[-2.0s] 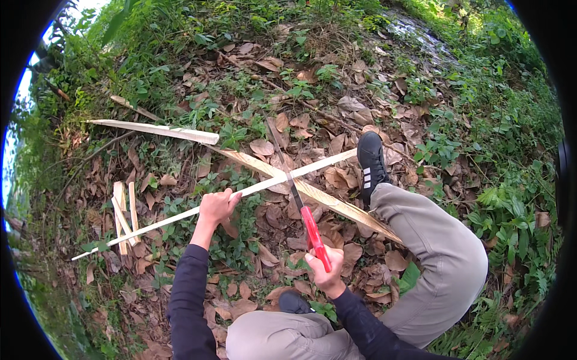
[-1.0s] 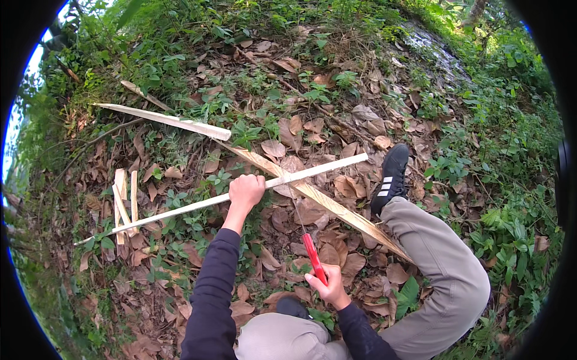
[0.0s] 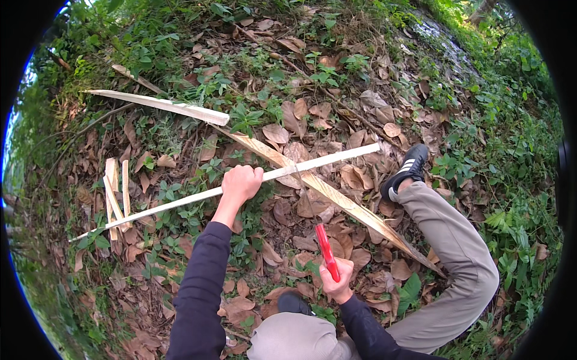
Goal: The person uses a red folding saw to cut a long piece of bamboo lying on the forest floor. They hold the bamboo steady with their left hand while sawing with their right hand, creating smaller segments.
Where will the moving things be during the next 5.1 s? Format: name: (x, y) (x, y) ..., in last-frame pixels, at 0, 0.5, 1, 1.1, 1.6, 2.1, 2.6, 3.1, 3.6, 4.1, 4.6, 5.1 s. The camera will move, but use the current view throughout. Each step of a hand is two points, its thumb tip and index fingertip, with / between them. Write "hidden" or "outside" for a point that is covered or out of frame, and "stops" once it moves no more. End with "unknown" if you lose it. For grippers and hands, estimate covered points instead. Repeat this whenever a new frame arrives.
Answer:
red-handled folding saw: (318, 224) (311, 198) (307, 196) (309, 200) (311, 214) (316, 210) (314, 213) (318, 212) (324, 227) (314, 201) (313, 204) (318, 218)
left hand: (258, 168)/(250, 180) (257, 168)/(249, 179) (257, 168)/(249, 179) (256, 169)/(249, 180) (255, 168)/(249, 178) (259, 161)/(253, 170) (265, 159)/(259, 171) (264, 157)/(258, 168) (263, 156)/(257, 168) (264, 156)/(257, 168) (264, 152)/(257, 164) (262, 150)/(256, 161)
right hand: (322, 267)/(329, 271) (319, 242)/(324, 247) (314, 238)/(317, 243) (316, 241)/(320, 246) (318, 257)/(321, 260) (322, 251)/(327, 257) (319, 262)/(324, 265) (326, 256)/(330, 261) (329, 264)/(331, 268) (324, 252)/(325, 255) (320, 251)/(324, 256) (328, 264)/(333, 270)

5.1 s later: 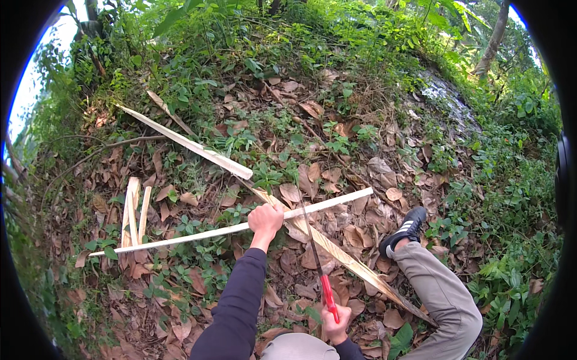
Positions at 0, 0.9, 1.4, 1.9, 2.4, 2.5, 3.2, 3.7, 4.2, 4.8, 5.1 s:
red-handled folding saw: (320, 269) (318, 273) (321, 270) (319, 257) (323, 256) (325, 257) (315, 231) (318, 243) (320, 238) (322, 244) (317, 239)
long thin bamboo strip: (240, 228) (240, 227) (234, 226) (233, 239) (237, 241) (241, 240) (232, 223) (231, 223) (231, 226) stops
left hand: (277, 206)/(270, 215) (274, 206)/(266, 214) (274, 205)/(266, 212) (280, 216)/(274, 221) (289, 219)/(281, 225) (293, 228)/(283, 227) (276, 215)/(270, 211) (278, 214)/(272, 211) (277, 214)/(274, 212) (282, 219)/(278, 219) (282, 218)/(278, 217)
right hand: (325, 309)/(328, 315) (322, 303)/(323, 308) (326, 301)/(328, 308) (325, 293)/(328, 301) (328, 290)/(331, 296) (327, 291)/(331, 297) (318, 266)/(327, 275) (321, 278)/(327, 288) (326, 277)/(334, 287) (327, 280)/(333, 287) (325, 275)/(331, 281)

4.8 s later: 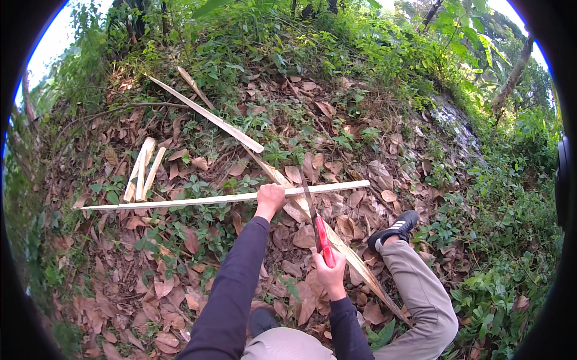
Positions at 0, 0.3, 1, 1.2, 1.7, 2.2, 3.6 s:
red-handled folding saw: (316, 216) (312, 212) (316, 207) (323, 220) (330, 217) (331, 220) (317, 229)
long thin bamboo strip: (234, 198) (235, 196) (231, 201) (230, 206) (184, 206) (219, 239) (235, 207)
left hand: (281, 196)/(278, 195) (281, 195)/(278, 194) (286, 202)/(281, 196) (275, 196)/(261, 198) (255, 204)/(231, 210) (251, 226)/(237, 237) (283, 208)/(263, 209)
right hand: (316, 252)/(320, 260) (314, 247)/(319, 255) (315, 241)/(320, 250) (325, 253)/(329, 261) (335, 246)/(339, 255) (333, 252)/(338, 260) (310, 262)/(317, 271)

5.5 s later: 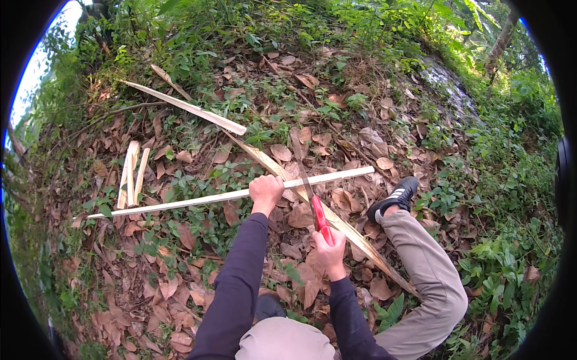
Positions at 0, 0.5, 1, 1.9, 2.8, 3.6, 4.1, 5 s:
red-handled folding saw: (313, 196) (314, 206) (338, 165) (348, 212) (349, 214) (324, 221) (324, 216) (324, 211)
long thin bamboo strip: (234, 194) (233, 197) (236, 193) (252, 196) (254, 201) (250, 198) stops
left hand: (278, 177)/(271, 184) (279, 179)/(270, 184) (280, 177)/(273, 185) (288, 197)/(280, 189) (289, 200)/(286, 191) (294, 195)/(283, 191) stops
right hand: (316, 233)/(320, 242) (317, 241)/(321, 250) (340, 181)/(346, 196) (347, 253)/(352, 264) (347, 254)/(350, 265) (326, 259)/(334, 268) (325, 254)/(333, 264) (330, 250)/(337, 259)

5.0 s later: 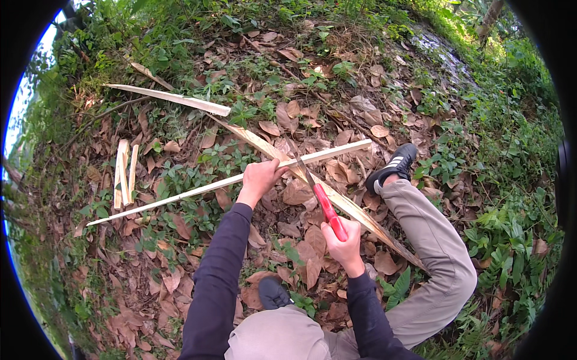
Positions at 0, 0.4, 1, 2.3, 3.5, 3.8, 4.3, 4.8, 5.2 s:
red-handled folding saw: (316, 185) (313, 181) (310, 193) (320, 72) (357, 141) (354, 159) (338, 195) (331, 197) (329, 196)
long thin bamboo strip: (236, 179) (235, 179) (233, 177) (223, 186) (227, 191) (228, 193) (243, 188) (243, 189) (247, 188)
left hand: (288, 169)/(273, 169) (290, 168)/(274, 166) (262, 157)/(255, 170) (181, 174)/(170, 174) (248, 193)/(239, 186) (250, 194)/(239, 187) (282, 167)/(270, 184) (277, 171)/(270, 183) (276, 170)/(272, 183)
right hand: (326, 226)/(334, 236) (322, 220)/(330, 229) (316, 232)/(323, 241) (359, 95)/(372, 93) (362, 179)/(363, 189) (361, 198)/(364, 210) (345, 234)/(349, 241) (338, 235)/(343, 243) (333, 236)/(339, 243)

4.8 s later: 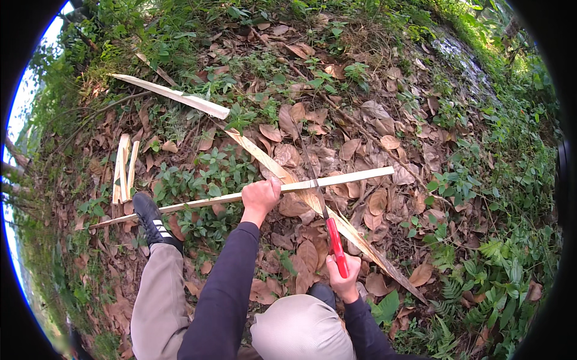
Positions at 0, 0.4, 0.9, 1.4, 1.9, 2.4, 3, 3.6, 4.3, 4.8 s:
red-handled folding saw: (327, 217) (324, 216) (319, 208) (297, 201) (290, 189) (295, 210) (285, 203) (293, 210) (281, 189) (292, 196)
long thin bamboo strip: (238, 196) (243, 196) (238, 194) (223, 188) (218, 183) (219, 178) (218, 175) stops
left hand: (275, 179)/(268, 191) (274, 179)/(269, 191) (270, 174)/(264, 188) (249, 166)/(246, 181) (247, 159)/(244, 172) (244, 154)/(241, 166) (245, 151)/(241, 162) (244, 152)/(240, 163) (262, 155)/(248, 163) (264, 155)/(248, 166)
right hand: (329, 258)/(333, 266) (324, 258)/(329, 266) (320, 249)/(325, 259) (299, 241)/(305, 249) (290, 229)/(297, 241) (297, 247)/(300, 253) (289, 247)/(294, 252) (296, 249)/(297, 251) (285, 236)/(294, 248) (293, 240)/(298, 248)

